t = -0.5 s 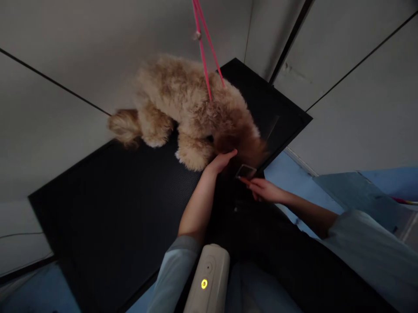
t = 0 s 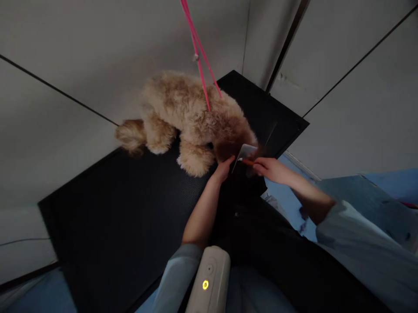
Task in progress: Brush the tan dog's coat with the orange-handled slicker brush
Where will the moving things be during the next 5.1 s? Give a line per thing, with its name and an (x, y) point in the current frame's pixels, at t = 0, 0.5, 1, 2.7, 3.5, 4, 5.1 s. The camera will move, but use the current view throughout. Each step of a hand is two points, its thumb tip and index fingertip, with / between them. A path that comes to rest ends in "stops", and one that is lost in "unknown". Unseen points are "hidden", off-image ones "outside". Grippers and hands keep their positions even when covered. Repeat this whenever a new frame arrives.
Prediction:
orange-handled slicker brush: (246, 160) (278, 162) (270, 122) hidden (247, 129) (230, 150) (246, 124)
fluffy tan dog: (196, 117) (196, 120) hidden (191, 126) (193, 128) (191, 130) (195, 134)
left hand: (234, 155)/(234, 151) (229, 153)/(226, 159) unknown
right hand: (258, 164)/(259, 169) (278, 164)/(283, 170) (270, 131)/(269, 136) unknown

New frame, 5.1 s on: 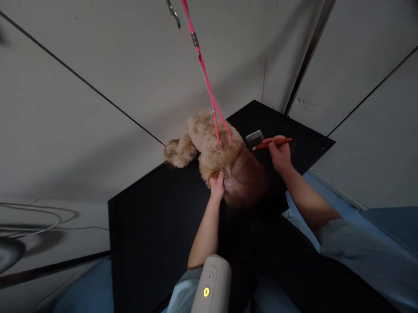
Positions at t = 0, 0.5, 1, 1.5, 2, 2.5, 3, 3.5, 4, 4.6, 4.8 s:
orange-handled slicker brush: (263, 143) (253, 159) (249, 167) (258, 153) (258, 149) (247, 171) (254, 134) (243, 153) (263, 133) (248, 152) (249, 153)
fluffy tan dog: (219, 152) (216, 151) (218, 147) (220, 143) (221, 147) (221, 148) (221, 150) stops
right hand: (260, 149)/(263, 148) (254, 155)/(256, 155) (250, 155)/(252, 157) (263, 146)/(268, 146) (254, 151)/(257, 149) (252, 149)/(256, 147) (246, 141)/(249, 138) (240, 152)/(242, 147) (255, 139)/(256, 136) (245, 155)/(246, 151) (247, 150)/(251, 149)

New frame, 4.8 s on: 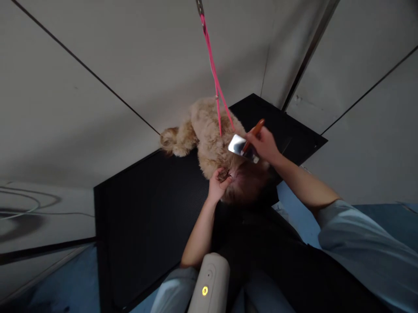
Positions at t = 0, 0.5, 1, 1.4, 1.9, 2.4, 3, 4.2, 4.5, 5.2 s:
orange-handled slicker brush: (246, 145) (261, 142) (251, 155) (263, 149) (246, 174) (257, 149) (266, 138) (261, 142) (263, 150) (283, 157)
left hand: (234, 178)/(226, 171) (228, 174)/(221, 174) (226, 176)/(222, 177) (222, 178)/(221, 177) (222, 178)/(222, 176) (230, 180)/(223, 177) (233, 182)/(226, 178) (235, 179)/(228, 175) (230, 175)/(224, 175) (225, 174)/(218, 178)
right hand: (244, 141)/(248, 141) (263, 141)/(264, 141) (258, 151)/(258, 150) (269, 150)/(268, 150) (256, 160)/(256, 159) (260, 148)/(259, 148) (260, 144)/(257, 144) (261, 150)/(261, 147) (264, 153)/(263, 151) (282, 156)/(283, 159)

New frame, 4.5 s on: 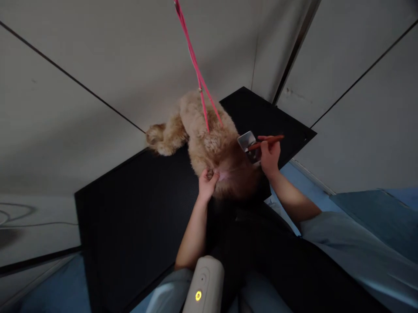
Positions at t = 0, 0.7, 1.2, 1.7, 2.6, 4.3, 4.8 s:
orange-handled slicker brush: (253, 145) (274, 151) (276, 179) (261, 185) (232, 196) (233, 192) (245, 171)
fluffy tan dog: (209, 136) (212, 138) (210, 138) (215, 134) (215, 132) (209, 121) (209, 116)
left hand: (221, 172)/(216, 172) (217, 172)/(210, 176) (222, 172)/(214, 175) (223, 165)/(215, 168) (221, 161)/(216, 167) (270, 149)/(263, 150) (270, 141)/(263, 145)
right hand: (255, 148)/(253, 147) (273, 150)/(274, 153) (279, 175)/(283, 178) unknown

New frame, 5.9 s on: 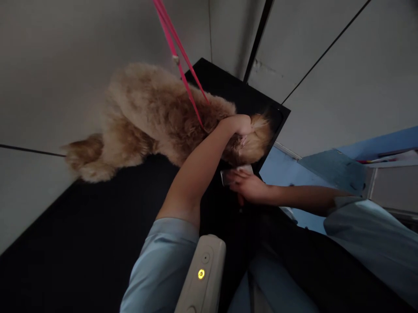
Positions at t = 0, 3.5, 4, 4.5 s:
orange-handled slicker brush: (237, 180) (244, 131) (216, 120) (215, 147)
fluffy tan dog: (167, 117) (180, 126) (175, 125) (172, 124)
left hand: (252, 132)/(245, 135) (234, 161)/(230, 158) (237, 160)/(232, 157) (238, 163)/(234, 161)
right hand: (234, 188)/(232, 186) (240, 116)/(245, 121) (209, 133)/(211, 127) (211, 145)/(214, 139)

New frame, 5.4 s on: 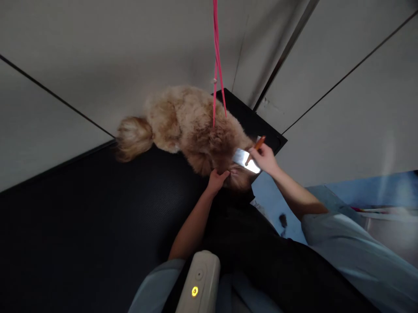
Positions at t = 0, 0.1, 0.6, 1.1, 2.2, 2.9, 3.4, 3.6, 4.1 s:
orange-handled slicker brush: (250, 158) (272, 150) (266, 185) (242, 160) (226, 162) (232, 162) (231, 172) (230, 179) (242, 156)
fluffy tan dog: (197, 129) (202, 128) (204, 127) (206, 121) (203, 114) (200, 119) (201, 118) (201, 119) (194, 118)
left hand: (232, 171)/(228, 167) (232, 171)/(228, 167) (230, 159)/(226, 164) (231, 161)/(232, 157) (253, 149)/(251, 148) (267, 139)/(257, 138) (258, 136)/(257, 135) (258, 135)/(256, 133) (256, 140)/(253, 141)
right hand: (253, 150)/(255, 151) (272, 145)/(273, 147) (269, 178)/(271, 181) (246, 175)/(240, 177) (221, 184)/(216, 179) (218, 176)/(219, 170) (224, 182)/(223, 179) (225, 176)/(226, 175) (229, 175)/(229, 173)

